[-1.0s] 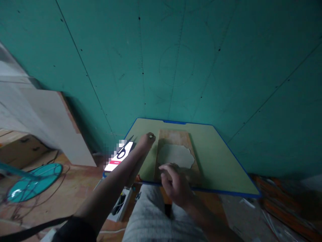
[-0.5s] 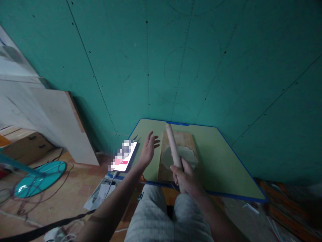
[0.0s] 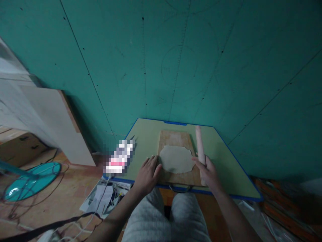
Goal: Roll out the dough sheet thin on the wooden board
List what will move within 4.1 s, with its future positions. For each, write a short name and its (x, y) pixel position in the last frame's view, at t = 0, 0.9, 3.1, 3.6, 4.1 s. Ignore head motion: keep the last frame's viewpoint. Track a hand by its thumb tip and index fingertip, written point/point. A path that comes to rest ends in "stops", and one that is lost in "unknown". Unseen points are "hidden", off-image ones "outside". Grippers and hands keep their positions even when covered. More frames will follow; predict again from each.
wooden rolling pin: (201, 154) (206, 159) (208, 159) (208, 159) (189, 157)
left hand: (161, 166)/(160, 157) (170, 163)/(170, 154) unknown
right hand: (195, 159)/(194, 157) (200, 164)/(199, 160) (202, 166)/(202, 163) (202, 166)/(202, 164) (191, 173)/(190, 161)

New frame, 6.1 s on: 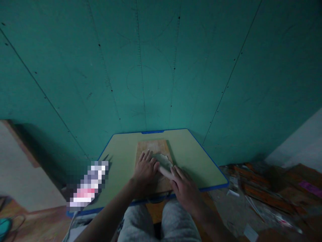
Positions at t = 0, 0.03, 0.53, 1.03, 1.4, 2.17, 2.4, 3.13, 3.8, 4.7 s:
wooden rolling pin: (162, 170) (162, 170) (171, 167) (169, 166) (156, 171) (157, 160) (157, 157) (154, 169) (152, 165) (152, 156)
left hand: (157, 163)/(156, 162) (158, 162)/(157, 160) (167, 151)/(168, 148) (164, 154)/(164, 150) (146, 173)/(146, 167) (153, 147)/(150, 147) (150, 143)/(149, 146) (146, 171)/(146, 166) (147, 157)/(143, 156) (144, 146)/(141, 146)
right hand: (173, 180)/(169, 167) (173, 180)/(169, 167) (176, 170)/(177, 162) unknown

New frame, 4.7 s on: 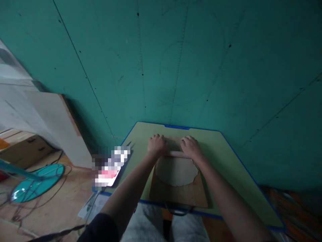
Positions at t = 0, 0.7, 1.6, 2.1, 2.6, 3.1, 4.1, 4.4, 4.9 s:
wooden rolling pin: (174, 154) (173, 168) (174, 150) (174, 150) (173, 154) (172, 164) (170, 172) (170, 175) (169, 184)
left hand: (166, 141)/(163, 140) (169, 174)/(163, 160) (165, 137)/(163, 136) (164, 136)/(164, 136) (166, 145)/(163, 143) (165, 167)/(163, 157) (159, 165)/(159, 159) (160, 169)/(160, 160) (160, 187)/(160, 173)
right hand: (182, 141)/(181, 143) (179, 176)/(182, 164) unknown

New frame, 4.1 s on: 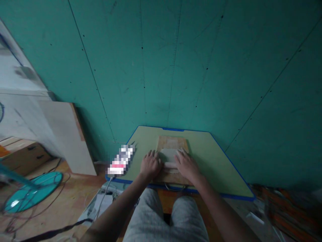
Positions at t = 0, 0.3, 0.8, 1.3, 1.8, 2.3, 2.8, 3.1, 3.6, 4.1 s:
wooden rolling pin: (169, 165) (169, 166) (168, 173) (169, 167) (169, 158) (169, 158) (172, 176) (173, 173) stops
left hand: (159, 159)/(159, 155) (161, 161)/(160, 155) (161, 176)/(161, 165) (165, 160)/(161, 154) (163, 147)/(161, 148) (164, 147)/(161, 147) (167, 179)/(167, 168) (163, 181)/(167, 170) (163, 178)/(166, 168) (164, 178)/(166, 168)
right hand: (176, 157)/(176, 152) (176, 160)/(176, 157) (179, 178)/(178, 165) (176, 161)/(176, 154) (177, 147)/(175, 147) (178, 146)/(176, 147) (180, 169)/(177, 162) (168, 168)/(166, 161) (170, 165)/(169, 158) (169, 163)/(168, 160)

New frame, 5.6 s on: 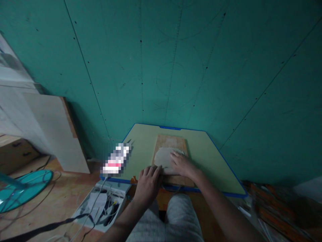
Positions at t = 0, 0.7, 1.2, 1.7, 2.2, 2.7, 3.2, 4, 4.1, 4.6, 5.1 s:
wooden rolling pin: (167, 171) (168, 172) (169, 158) (168, 152) (169, 151) (169, 154) (167, 158) stops
black-handled scissors: (123, 149) (123, 149) (123, 149) (123, 149) (123, 149) (123, 149) (123, 149) (123, 149) (121, 149) (117, 146) (121, 148)
left hand: (159, 175)/(162, 167) (159, 172)/(161, 167) (161, 154)/(159, 150) (162, 143)/(159, 139) (163, 140)/(159, 136) (162, 148)/(160, 142) (164, 161)/(160, 151) unknown
right hand: (171, 161)/(169, 154) (172, 162)/(171, 158) (178, 156)/(176, 151) (174, 145)/(175, 141) (176, 141)/(174, 137) (177, 150)/(176, 145) (176, 158)/(176, 151) (176, 160)/(176, 154) stops

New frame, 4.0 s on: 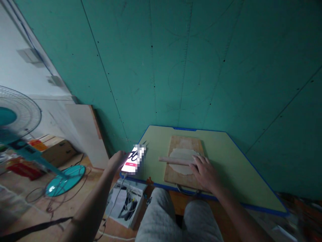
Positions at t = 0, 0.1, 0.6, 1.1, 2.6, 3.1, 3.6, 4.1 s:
wooden rolling pin: (182, 162) (181, 162) (182, 162) (182, 162) (183, 163) (182, 154) (182, 161) (191, 165)
right hand: (192, 164)/(191, 157) (192, 164)/(191, 157) (192, 164)/(191, 158) (192, 164)/(191, 158) (190, 161)/(191, 154) (189, 148)/(189, 145) (190, 166)/(192, 157) (205, 173)/(203, 167)

